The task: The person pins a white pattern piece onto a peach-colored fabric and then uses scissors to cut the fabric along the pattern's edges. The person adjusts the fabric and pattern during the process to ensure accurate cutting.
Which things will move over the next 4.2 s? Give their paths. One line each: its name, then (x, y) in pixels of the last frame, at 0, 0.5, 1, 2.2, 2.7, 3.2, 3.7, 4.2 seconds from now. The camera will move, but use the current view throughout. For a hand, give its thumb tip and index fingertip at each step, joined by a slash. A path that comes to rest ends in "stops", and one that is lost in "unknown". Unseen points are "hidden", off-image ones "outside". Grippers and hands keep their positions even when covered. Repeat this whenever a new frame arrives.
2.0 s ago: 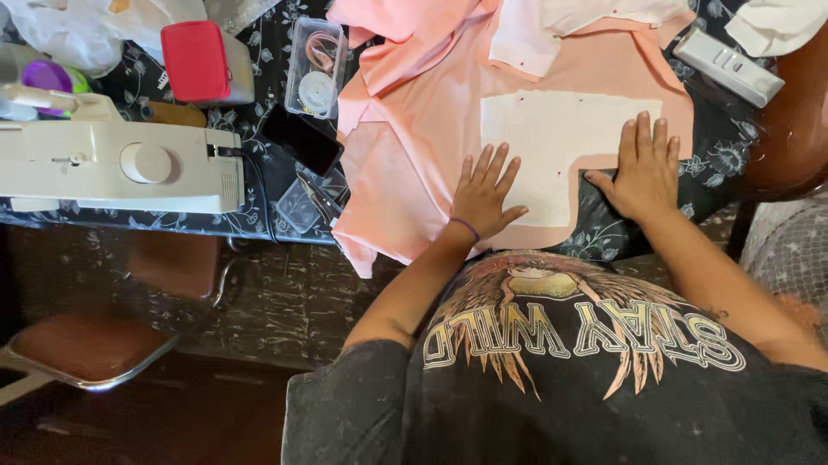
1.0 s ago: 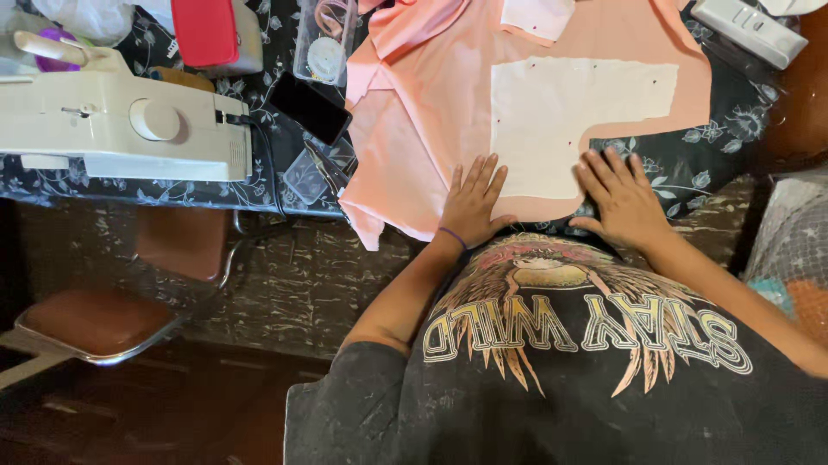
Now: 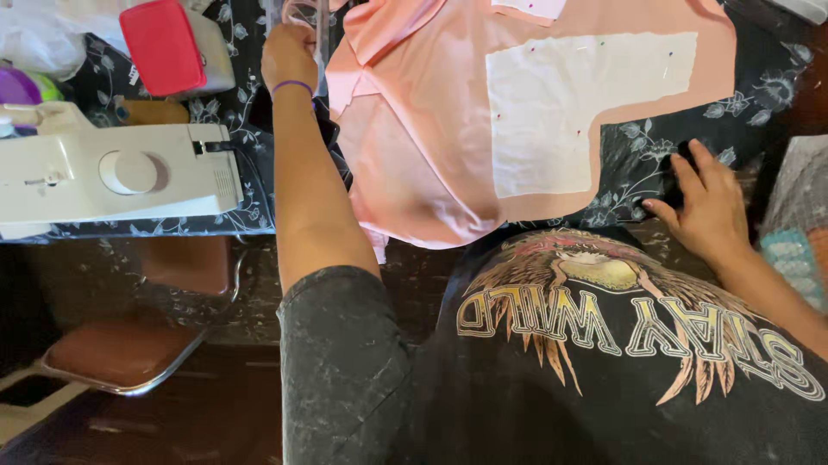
left hand: (299, 52)/(306, 60) (304, 41)/(289, 36) (308, 6)/(308, 17) (545, 222)/(548, 192) (547, 231)/(554, 195) stops
right hand: (649, 203)/(676, 155) (646, 196)/(670, 155) (640, 190)/(650, 161) (557, 188)/(555, 178) stops

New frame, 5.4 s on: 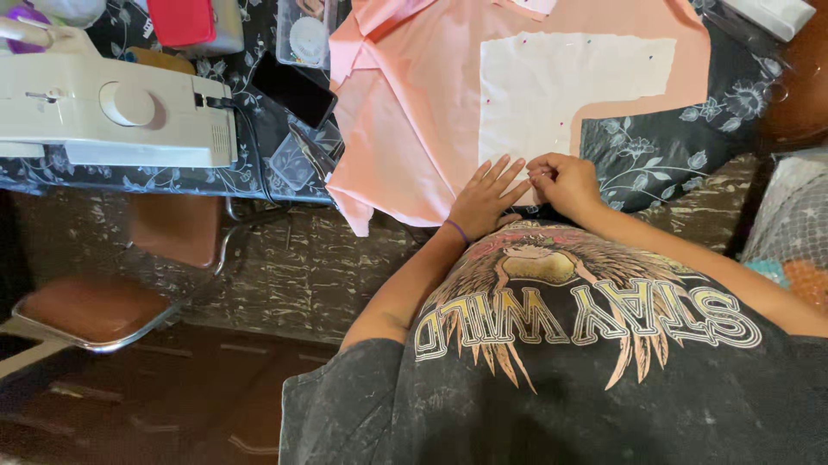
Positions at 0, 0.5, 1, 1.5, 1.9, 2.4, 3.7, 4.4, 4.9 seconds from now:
red-headed sewing pin: (530, 174) (536, 178) (542, 183) (548, 187) stops
left hand: (523, 216)/(534, 180) (518, 218)/(533, 178) (528, 230)/(538, 181) (541, 244)/(557, 195) (557, 220)/(558, 181) (571, 116)/(550, 68) (561, 108)/(520, 56) (560, 125)/(512, 80) (585, 205)/(549, 156)
right hand: (536, 178)/(530, 166) (594, 186)/(593, 169) (685, 185)/(681, 165) (705, 194)/(698, 177) (699, 171)/(696, 155) (608, 141)/(629, 63) (604, 127)/(631, 49) (619, 140)/(639, 64) (662, 191)/(680, 124)

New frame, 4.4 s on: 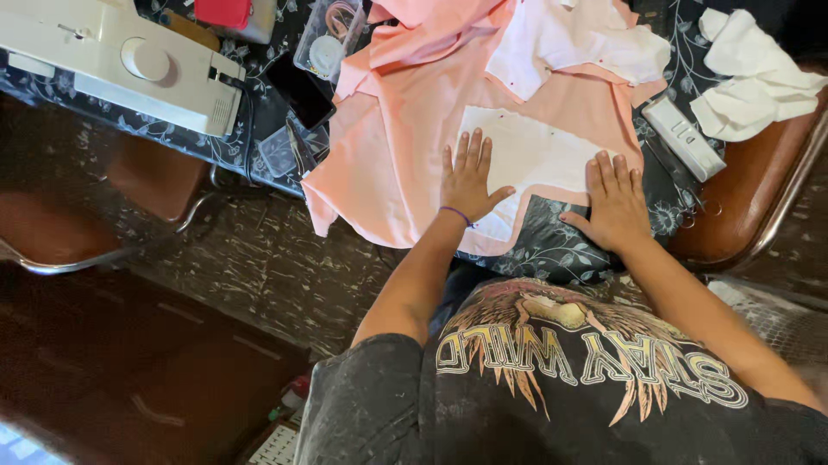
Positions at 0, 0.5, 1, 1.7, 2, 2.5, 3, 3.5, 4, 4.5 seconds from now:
metal scissors: (670, 178) (670, 178) (670, 178) (677, 189) (689, 216) (563, 265) (546, 255) (539, 253) (533, 247) (535, 246)
peach fabric: (442, 123) (442, 123) (442, 123) (442, 123) (442, 123) (442, 123) (449, 145) stops
left hand: (515, 191)/(487, 141) (517, 265)/(499, 214) (509, 276)/(500, 234) (485, 286)/(486, 276) (475, 266)/(477, 265) (499, 253)/(493, 252) (501, 242)/(495, 246) (505, 241)/(501, 242) (509, 238)/(507, 244) (511, 237)/(508, 244)
right hand: (558, 218)/(591, 161) (583, 273)/(611, 221) (643, 234)/(643, 215) (686, 235)/(700, 206) (694, 255)/(691, 232) (588, 284)/(582, 278) (571, 279)/(564, 272) (561, 275)/(556, 270) (553, 268)/(557, 265) (554, 265)/(561, 262)

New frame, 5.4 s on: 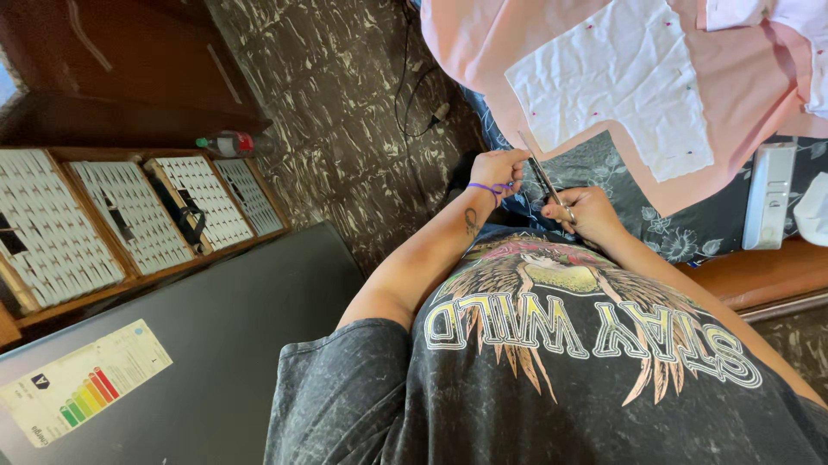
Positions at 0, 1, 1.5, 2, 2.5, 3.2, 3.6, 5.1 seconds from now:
metal scissors: (545, 180) (441, 76) (441, 72) (446, 50) (445, 42) (447, 35) (449, 35) (440, 26)
peach fabric: (569, 13) outside outside outside outside outside outside outside
white L-shaped pattern piece: (611, 80) (516, 36) (517, 30) (517, 25) (519, 20) (518, 18) (519, 17) (523, 10)
left hand: (530, 153)/(522, 159) (443, 76)/(435, 80) (443, 69)/(435, 73) (444, 62)/(435, 66) (445, 56)/(437, 61) (438, 53)/(430, 57) (438, 49)/(431, 54) (434, 15)/(423, 18)
right hand: (541, 211)/(551, 210) (429, 101)/(433, 105) (428, 99)/(432, 101) (437, 82)/(440, 86) (437, 78)/(439, 81) (436, 66)/(439, 75) (435, 65)/(442, 71) (427, 63)/(435, 68)

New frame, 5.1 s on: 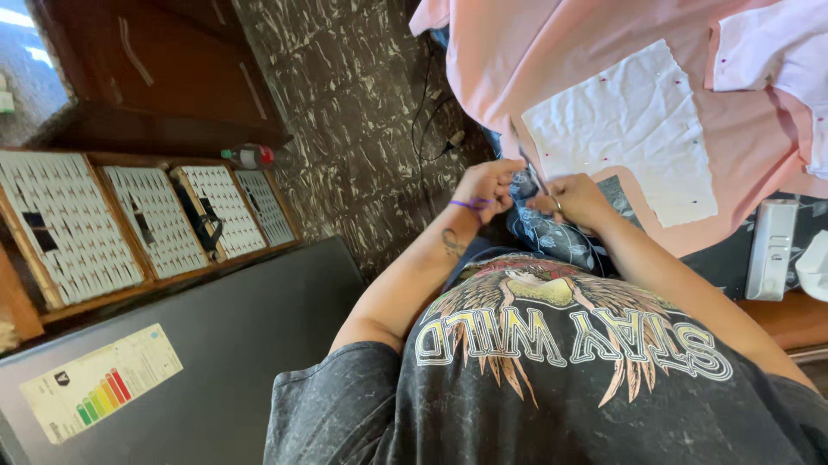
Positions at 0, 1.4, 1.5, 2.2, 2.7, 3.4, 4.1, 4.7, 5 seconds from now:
metal scissors: (532, 168) outside outside (758, 315) (742, 293) (747, 291) (769, 273) (768, 272) (777, 272)
peach fabric: (618, 39) outside (807, 81) (645, 77) stops
white L-shaped pattern piece: (622, 129) outside (823, 188) (711, 155) stops
left hand: (528, 164)/(515, 169) (798, 284)/(797, 270) (802, 282)/(820, 263) (712, 269)/(747, 230) (711, 293)/(768, 267) (718, 283)/(784, 252) (706, 288)/(792, 253) stops
right hand: (530, 206)/(539, 206) outside outside (710, 341)/(719, 336) (696, 306)/(696, 308) (704, 310)/(701, 309) (731, 283)/(725, 288) (730, 280)/(726, 289) (741, 280)/(733, 290)

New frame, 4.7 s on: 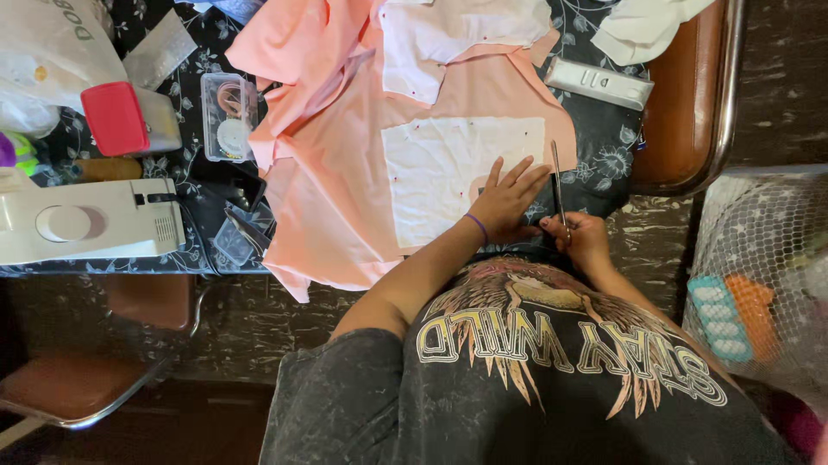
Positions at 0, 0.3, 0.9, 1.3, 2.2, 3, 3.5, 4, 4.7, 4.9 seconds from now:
metal scissors: (559, 191) (559, 190) (558, 190) (560, 186) (558, 179) (556, 160) (555, 158) (555, 157) (565, 166) (591, 189)
right hand: (543, 219)/(550, 223) (545, 216)/(551, 224) (544, 219)/(552, 225) (548, 215)/(551, 218) (544, 206)/(550, 213) (541, 186)/(547, 197) (538, 184)/(545, 198) (536, 181)/(545, 198) (550, 190)/(559, 209) (589, 215)/(599, 231)

